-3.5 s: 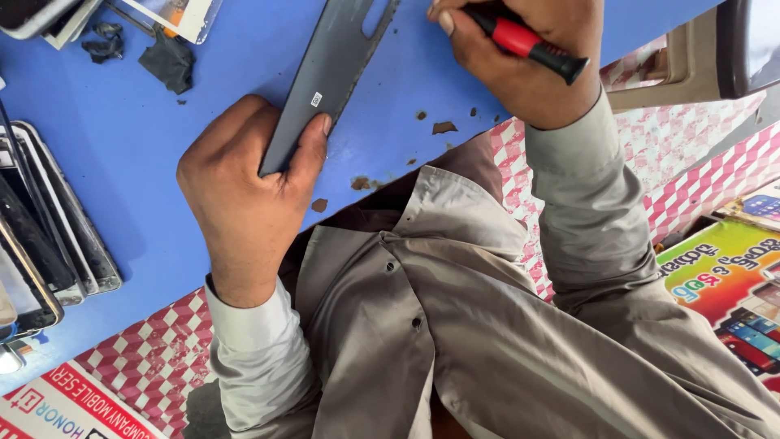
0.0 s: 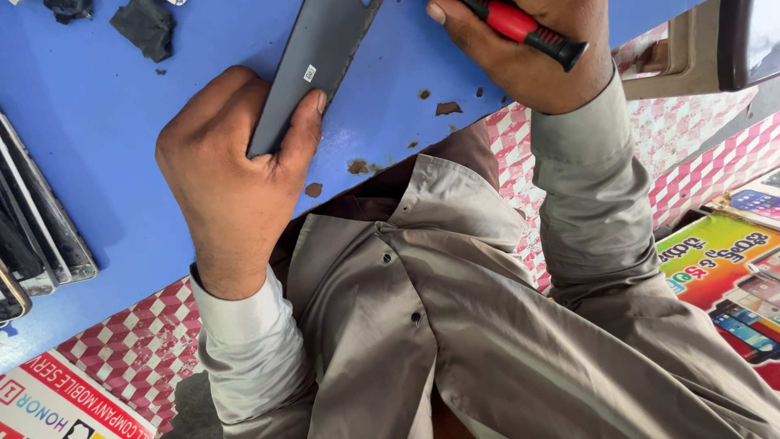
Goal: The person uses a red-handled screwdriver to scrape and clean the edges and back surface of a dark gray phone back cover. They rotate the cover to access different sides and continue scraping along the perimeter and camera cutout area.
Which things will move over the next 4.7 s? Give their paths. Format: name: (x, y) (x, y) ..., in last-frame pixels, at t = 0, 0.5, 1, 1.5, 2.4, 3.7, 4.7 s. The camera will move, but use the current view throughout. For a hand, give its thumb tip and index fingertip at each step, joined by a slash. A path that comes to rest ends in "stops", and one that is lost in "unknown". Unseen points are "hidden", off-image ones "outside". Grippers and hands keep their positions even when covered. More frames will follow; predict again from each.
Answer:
dark gray phone back cover: (319, 51) (318, 39) (323, 33) (319, 39) (325, 39) (337, 7) outside
red and black screwdriver: hidden hidden (501, 5) (503, 10) (503, 12) (480, 6) outside
left hand: (311, 92)/(289, 108) (311, 78)/(290, 97) (317, 69)/(294, 87) (308, 81)/(284, 99) (318, 73)/(292, 93) (332, 45)/(307, 65) outside

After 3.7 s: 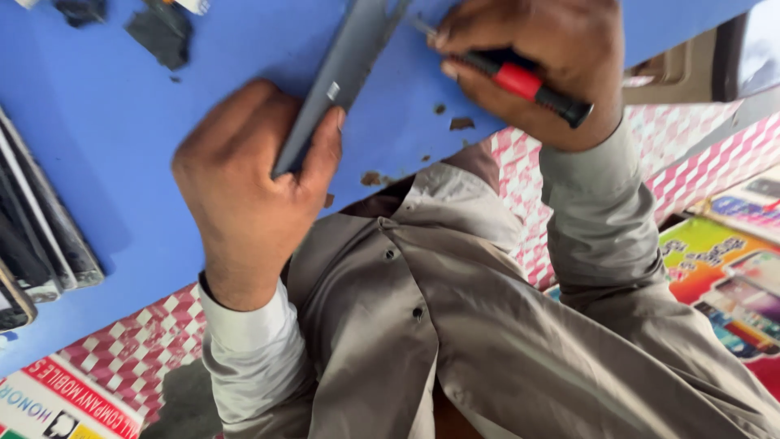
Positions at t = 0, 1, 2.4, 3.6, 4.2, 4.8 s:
dark gray phone back cover: (342, 68) outside (416, 9) (424, 24) stops
red and black screwdriver: (502, 73) (485, 32) (491, 108) (506, 117) (514, 101) (486, 121)
left hand: (336, 108)/(307, 129) (344, 27)/outside (370, 54)/(361, 1) (378, 68)/(374, 11) (379, 71)/(370, 16) (379, 71)/(368, 20)
right hand: (446, 68)/(450, 56) (448, 9)/outside (466, 72)/(466, 74) (485, 80)/(489, 88) (492, 69)/(494, 73) (475, 92)/(482, 103)

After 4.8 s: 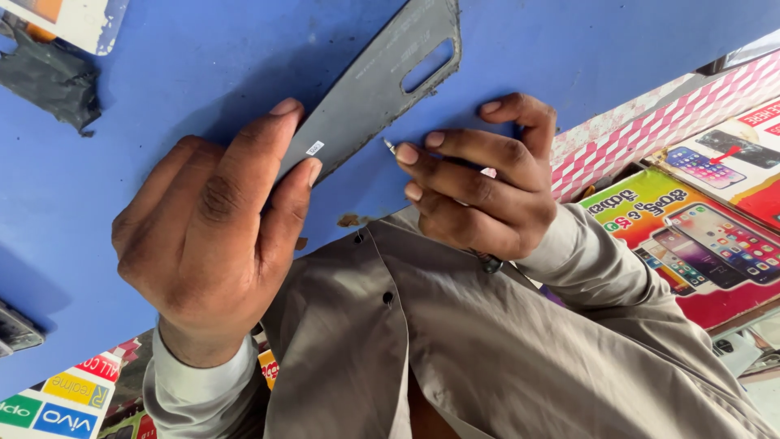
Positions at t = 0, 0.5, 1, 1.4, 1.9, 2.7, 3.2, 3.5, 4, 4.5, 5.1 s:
dark gray phone back cover: (360, 102) (363, 98) (367, 96) (380, 98) (384, 95) (372, 90) (375, 91) (378, 93) stops
red and black screwdriver: (442, 207) (474, 183) (484, 172) (490, 182) (504, 165) (478, 172) (496, 160) (501, 160) (499, 161) (493, 172) (502, 161)
left hand: (300, 158)/(272, 113) (311, 151)/(281, 103) (317, 152)/(283, 102) (325, 156)/(302, 107) (328, 156)/(311, 110) (316, 148)/(297, 110) (318, 155)/(299, 105) (322, 154)/(299, 109) (323, 152)/(301, 109) (323, 153)/(306, 110) (327, 153)/(310, 109)
right hand: (432, 163)/(439, 187) (460, 130)/(452, 145) (472, 120)/(466, 133) (472, 124)/(480, 146) (476, 114)/(480, 125) (462, 123)/(462, 139) (473, 109)/(475, 126) (477, 106)/(484, 130) (471, 111)/(477, 139) (480, 120)/(480, 128) (484, 116)/(481, 112)

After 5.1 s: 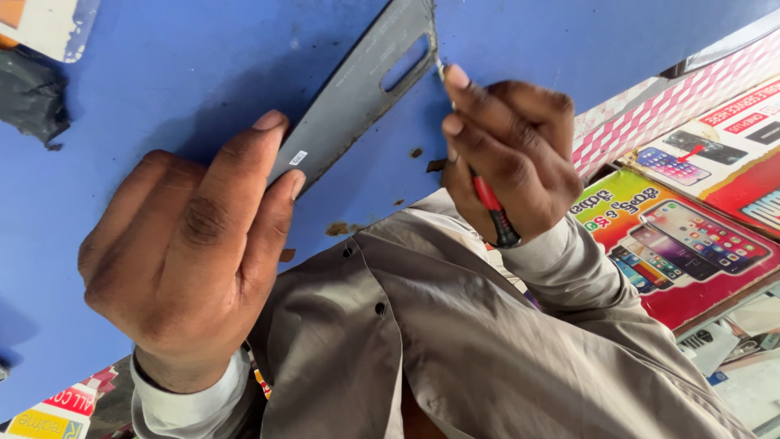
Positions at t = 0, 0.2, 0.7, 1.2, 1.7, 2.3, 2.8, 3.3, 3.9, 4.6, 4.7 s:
dark gray phone back cover: (341, 105) (342, 106) (344, 109) (346, 105) (349, 102) (358, 100) (359, 96) (356, 91) (356, 100) (353, 113) (353, 112)
red and black screwdriver: (475, 168) (471, 168) (489, 175) (488, 171) (486, 164) (484, 161) (485, 159) (477, 161) (491, 153) (476, 178) (479, 172)
left hand: (287, 169)/(261, 123) (291, 170)/(261, 122) (287, 173)/(266, 126) (295, 166)/(266, 120) (300, 163)/(273, 115) (307, 163)/(282, 110) (311, 158)/(282, 112) (308, 153)/(278, 106) (309, 157)/(280, 116) (308, 171)/(274, 132) (307, 171)/(272, 137)
right hand: (455, 122)/(450, 120) (449, 124)/(450, 123) (457, 125)/(471, 127) (453, 126)/(467, 128) (457, 118)/(467, 122) (461, 118)/(469, 117) (463, 112)/(470, 113) (459, 116)/(463, 113) (472, 109)/(473, 106) (459, 128)/(457, 129) (463, 124)/(462, 123)

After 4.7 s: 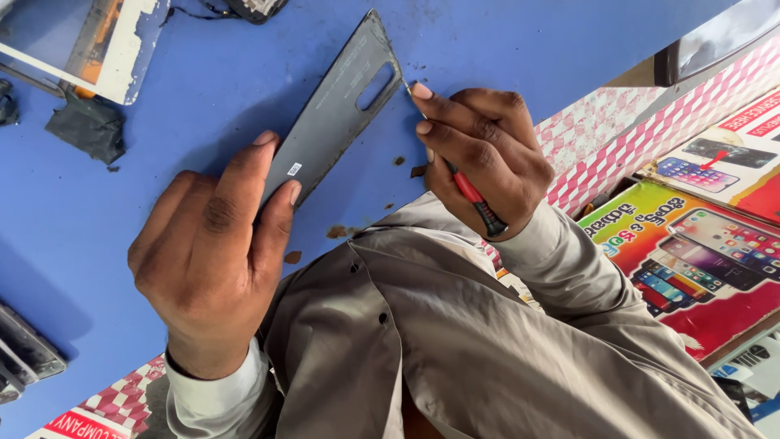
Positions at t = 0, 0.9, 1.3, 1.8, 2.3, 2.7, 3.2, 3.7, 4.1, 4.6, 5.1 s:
dark gray phone back cover: (327, 118) (320, 127) (319, 129) (319, 130) (319, 130) (322, 130) (319, 132) (321, 134) (321, 136) (323, 142) (322, 147)
red and black screwdriver: (455, 168) (444, 178) (440, 180) (441, 179) (443, 180) (446, 176) (450, 177) (436, 196) (435, 196) (430, 208) (434, 208)
left hand: (292, 174)/(256, 141) (290, 180)/(251, 145) (288, 182)/(250, 147) (286, 186)/(251, 150) (288, 186)/(249, 150) (288, 188)/(254, 153) (288, 188)/(251, 154) (289, 186)/(248, 153) (291, 185)/(253, 153) (293, 192)/(254, 163) (294, 196)/(262, 168)
right hand: (438, 127)/(431, 124) (429, 137)/(419, 137) (430, 138)/(417, 136) (428, 137)/(415, 135) (425, 137)/(417, 136) (427, 138)/(421, 132) (427, 144)/(422, 140) (419, 160)/(408, 163) (420, 157)/(408, 162) (415, 173)/(402, 181) (415, 173)/(398, 179)

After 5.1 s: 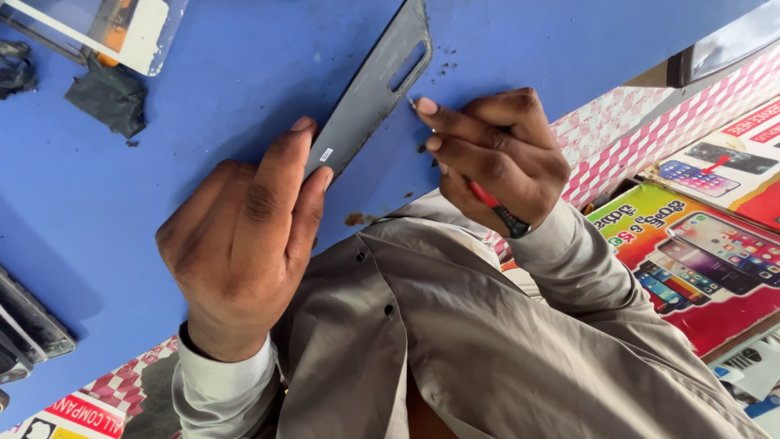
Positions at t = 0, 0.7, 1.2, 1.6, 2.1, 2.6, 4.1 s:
red and black screwdriver: (469, 178) (464, 175) (471, 179) (470, 183) (461, 197) (454, 208) (454, 192)
left hand: (325, 159)/(299, 120) (323, 157)/(288, 116) (323, 157)/(291, 122) (330, 158)/(295, 118) (332, 161)/(302, 120) (338, 157)/(304, 121) (341, 160)/(309, 124)
right hand: (448, 143)/(435, 144) (449, 138)/(435, 141) (446, 145)/(444, 156) (448, 146)/(436, 152) (446, 153)/(439, 163) (431, 164)/(425, 176) (439, 143)/(435, 155)

